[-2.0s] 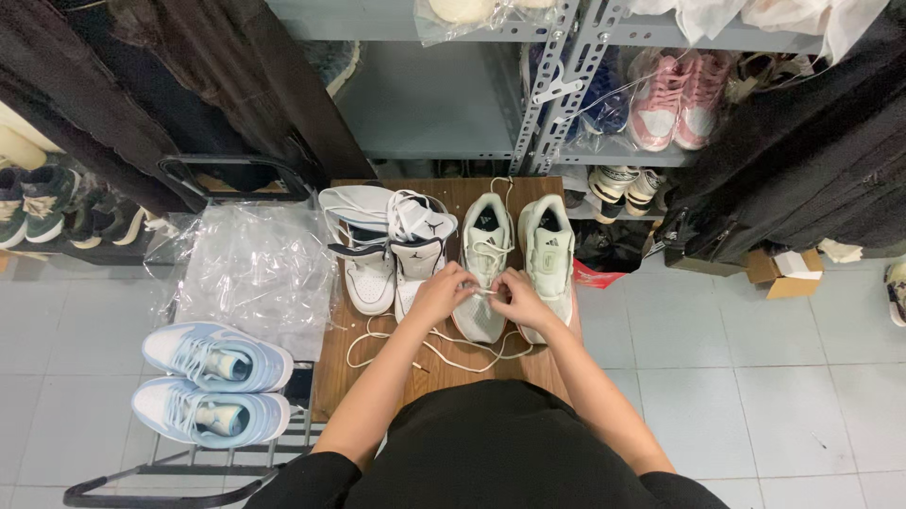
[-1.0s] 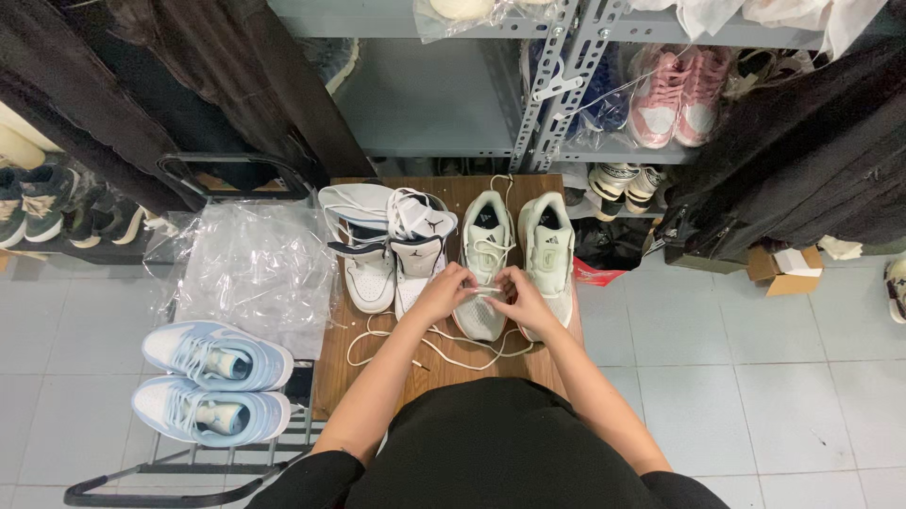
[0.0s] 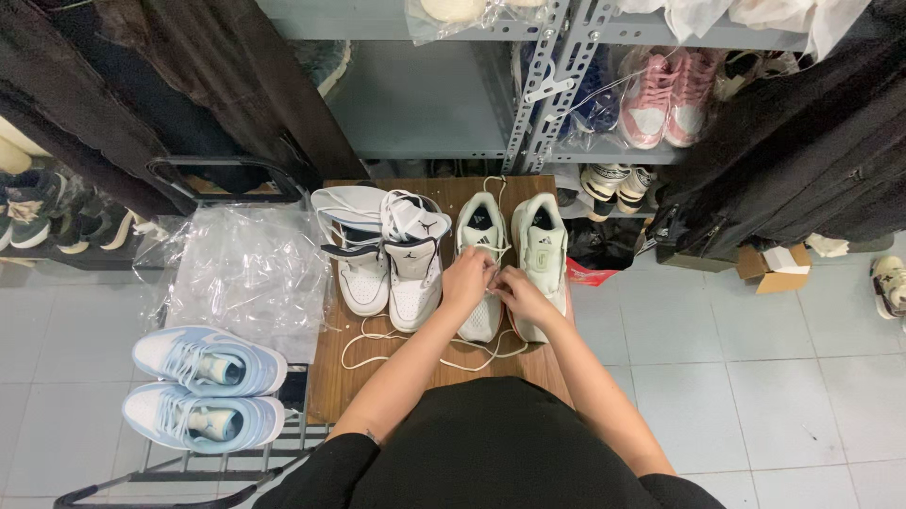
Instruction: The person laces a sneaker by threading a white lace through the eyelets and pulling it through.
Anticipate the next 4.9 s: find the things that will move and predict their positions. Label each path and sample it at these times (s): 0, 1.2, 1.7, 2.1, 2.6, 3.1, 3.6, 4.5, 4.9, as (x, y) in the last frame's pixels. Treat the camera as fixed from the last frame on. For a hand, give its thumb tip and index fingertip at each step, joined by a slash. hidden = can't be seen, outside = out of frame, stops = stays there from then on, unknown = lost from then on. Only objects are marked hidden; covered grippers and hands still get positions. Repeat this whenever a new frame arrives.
left hand: (494, 267)/(489, 264) (480, 248)/(477, 248) (486, 254)/(483, 247) (458, 230)/(458, 223) (214, 202)/(219, 193) (464, 282)/(470, 265) (498, 293)/(500, 290) (484, 273)/(492, 262) (473, 292)/(475, 286)
right hand: (496, 293)/(495, 287) (485, 293)/(491, 286) (482, 296)/(487, 284) (490, 278)/(490, 285) (701, 225)/(690, 243) (787, 212)/(745, 216) (775, 217)/(751, 205) (558, 271)/(555, 258) (565, 269)/(566, 253)

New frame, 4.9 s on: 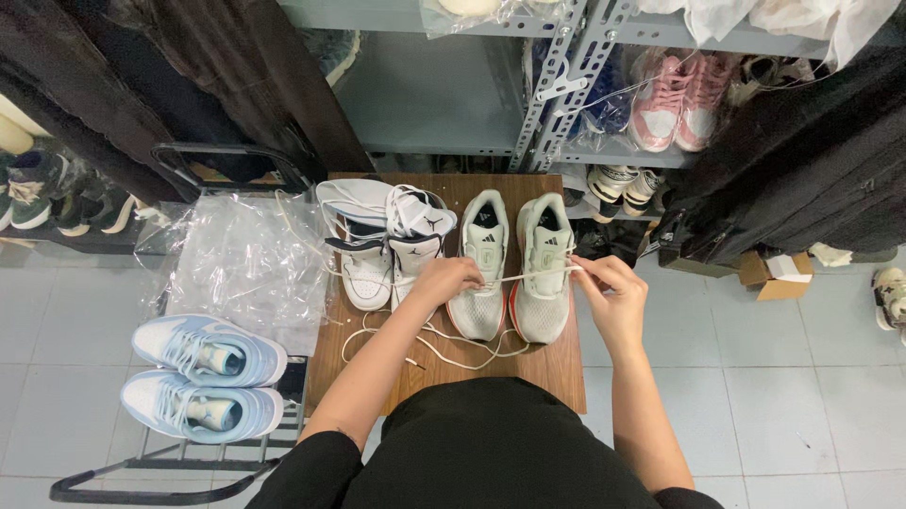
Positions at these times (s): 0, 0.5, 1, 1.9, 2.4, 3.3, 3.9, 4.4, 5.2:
pale green running sneaker: (544, 266) (544, 266) (544, 266) (544, 266) (544, 266) (544, 266) (544, 266) (549, 256) (543, 227)
white shoelace: (498, 280) (509, 285) (511, 278) (490, 285) (486, 291) (468, 313) (471, 327) (472, 316) (481, 292)
left hand: (477, 289)/(479, 283) (501, 292)/(497, 287) (509, 288)/(506, 282) (444, 301)/(447, 301) (409, 306)/(407, 312) (378, 327)/(378, 332) (389, 334)/(389, 338) (389, 331)/(392, 333) (414, 304)/(413, 293)
right hand: (574, 270)/(575, 253) (564, 283)/(567, 264) (519, 285)/(519, 260) (561, 271)/(565, 262) (587, 268)/(591, 258) (515, 306)/(515, 302) (536, 323)/(540, 317) (531, 307)/(535, 302) (514, 283)/(515, 274)

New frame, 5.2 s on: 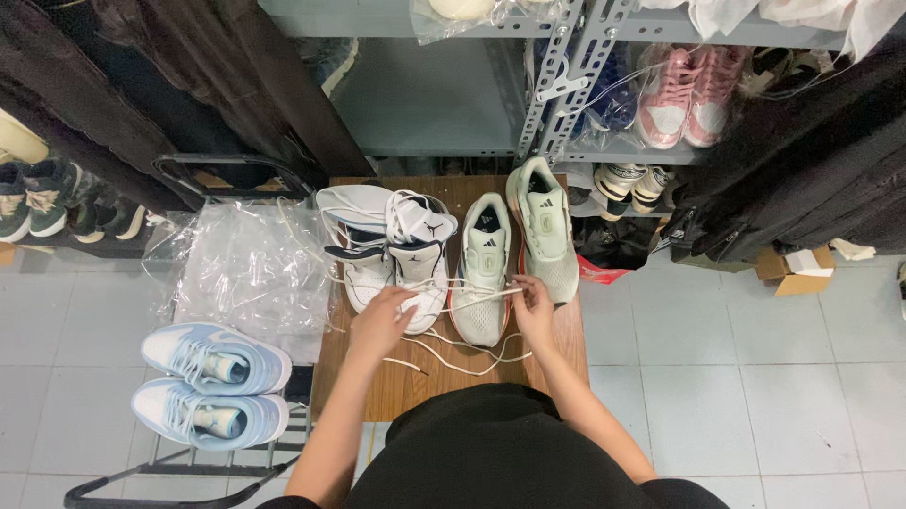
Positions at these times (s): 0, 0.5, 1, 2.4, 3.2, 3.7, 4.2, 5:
white shoelace: (481, 297) (498, 296) (504, 291) (467, 278) (486, 284) (480, 284) (470, 282) (490, 292)
left hand: (413, 311)/(412, 299) (489, 283)/(494, 276) (494, 286)/(498, 279) (155, 259)/(156, 244) (453, 291)/(456, 271) (428, 264)/(429, 258) (416, 259)/(417, 252) (477, 293)/(483, 283)
right hand: (514, 287)/(516, 277) (515, 289)/(517, 284) (508, 284)/(514, 274) (504, 288)/(503, 274) (706, 208)/(681, 224) (590, 258)/(592, 230) (484, 289)/(486, 285) (510, 305)/(503, 301)

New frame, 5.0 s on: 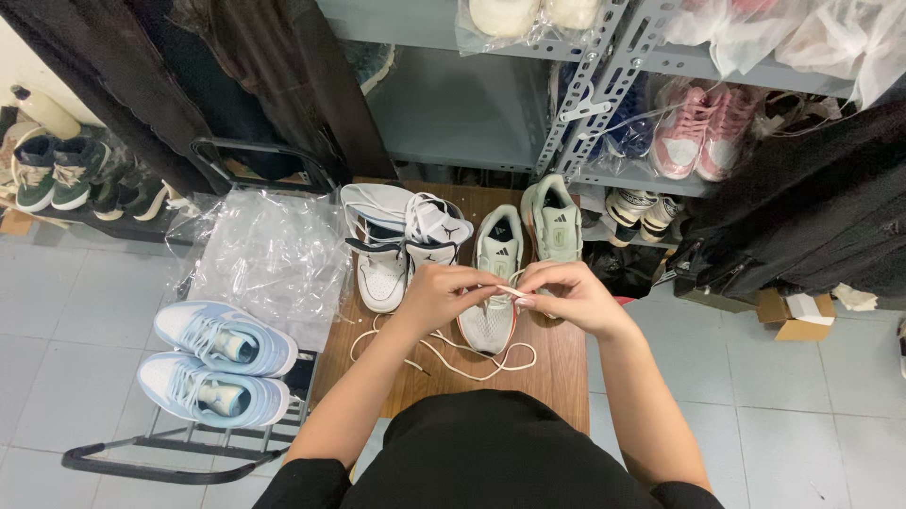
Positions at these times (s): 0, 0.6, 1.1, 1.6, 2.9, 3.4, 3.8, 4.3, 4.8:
white shoelace: (508, 290) (495, 281) (482, 308) (469, 305) (492, 281) (498, 283) (492, 286) (491, 287) (505, 286)
left hand: (495, 289)/(502, 281) (456, 253)/(459, 242) (468, 289)/(463, 278) (468, 285)/(468, 282) (476, 282)/(466, 273) (458, 276)/(454, 272) (459, 290)/(460, 282) (455, 280)/(451, 275) (480, 306)/(482, 282)
right hand: (526, 304)/(519, 299) (547, 304)/(533, 310) (451, 308)/(444, 314) (444, 281)/(442, 274) (593, 253)/(593, 253) (807, 299)/(793, 285) (583, 284)/(585, 269) (521, 290)/(523, 285) (625, 281)/(628, 282)

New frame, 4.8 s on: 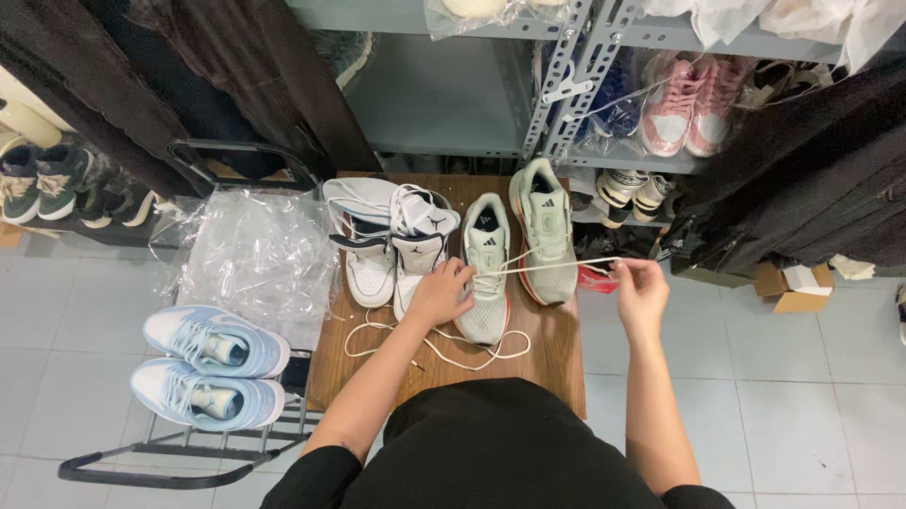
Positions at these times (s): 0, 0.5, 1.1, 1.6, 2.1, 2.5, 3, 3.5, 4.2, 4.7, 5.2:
white shoelace: (495, 274) (504, 277) (509, 281) (504, 282) (483, 275) (481, 278) (483, 277) (482, 276) (540, 274) (512, 277) (489, 293)
left hand: (471, 296)/(472, 271) (509, 319)/(460, 276) (507, 307)/(488, 272) (476, 258)/(479, 258) (295, 227)/(312, 229) (412, 265)/(414, 249) (466, 276)/(461, 280) (452, 273)/(446, 275) (520, 267)/(527, 289) (461, 276)/(470, 289) (414, 299)/(424, 308)
right hand: (616, 263)/(619, 264) (589, 293)/(589, 286) (596, 297)/(595, 290) (603, 301)/(603, 297) (597, 253)/(598, 247) (513, 283)/(522, 267) (506, 271)/(512, 268) (510, 262)/(523, 266) (607, 247)/(614, 274) (601, 262)/(610, 283) (569, 268)/(560, 273)

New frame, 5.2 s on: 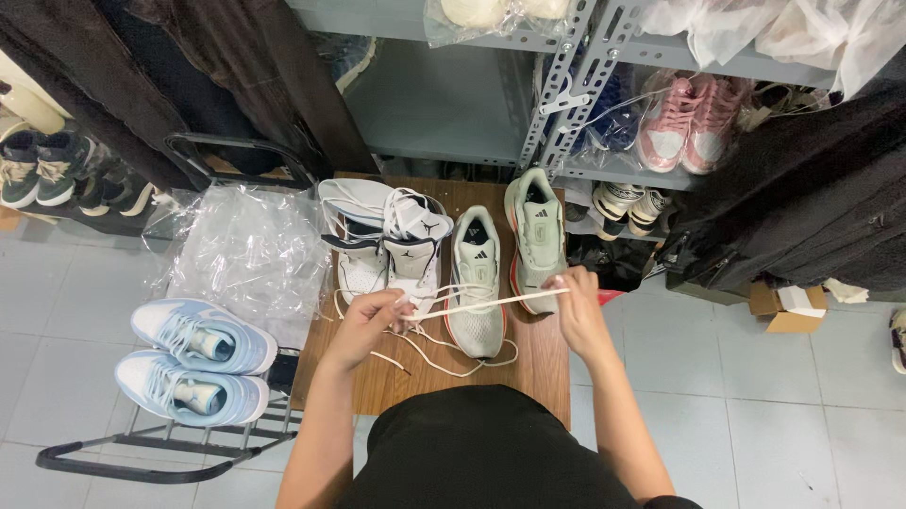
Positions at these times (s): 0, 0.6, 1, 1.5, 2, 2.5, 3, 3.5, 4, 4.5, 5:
white shoelace: (478, 304) (472, 299) (474, 297) (498, 293) (500, 291) (490, 293) (472, 285) (463, 279) (469, 287) (480, 286) (469, 285)
left hand: (404, 306)/(413, 316) (374, 333)/(374, 335) (427, 313)/(422, 296) (489, 282)/(492, 277) (493, 286)/(495, 279) (486, 281)/(484, 281) (344, 227)/(346, 223) (118, 263)/(116, 244) (261, 240)/(265, 234) (453, 311)/(448, 294) (374, 263)/(371, 256)
right hand: (559, 283)/(550, 288) (518, 286)/(516, 285) (503, 276)/(509, 275) (502, 275)/(512, 271) (506, 274)/(514, 268) (500, 285)/(497, 270) (506, 283)/(501, 276) (500, 291)/(500, 278) (532, 245)/(524, 256) (737, 220)/(703, 250) (581, 272)/(585, 237)

